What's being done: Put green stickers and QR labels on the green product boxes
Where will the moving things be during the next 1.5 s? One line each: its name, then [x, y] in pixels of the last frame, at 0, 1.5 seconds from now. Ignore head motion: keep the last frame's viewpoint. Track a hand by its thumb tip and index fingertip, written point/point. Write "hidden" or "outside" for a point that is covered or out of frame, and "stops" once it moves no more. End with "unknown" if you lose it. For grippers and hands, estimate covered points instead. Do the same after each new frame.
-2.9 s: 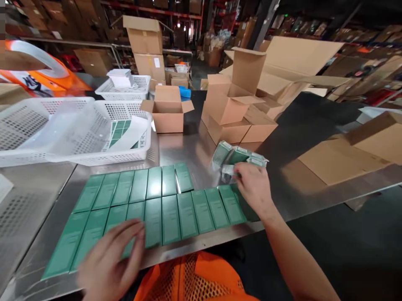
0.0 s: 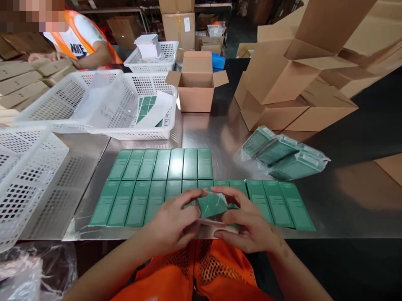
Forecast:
green product box in clear plastic wrap: [212, 207] [216, 198]
left hand: [193, 218]/[197, 221] [200, 210]/[198, 213]
right hand: [218, 231]/[223, 228] [217, 209]/[227, 213]

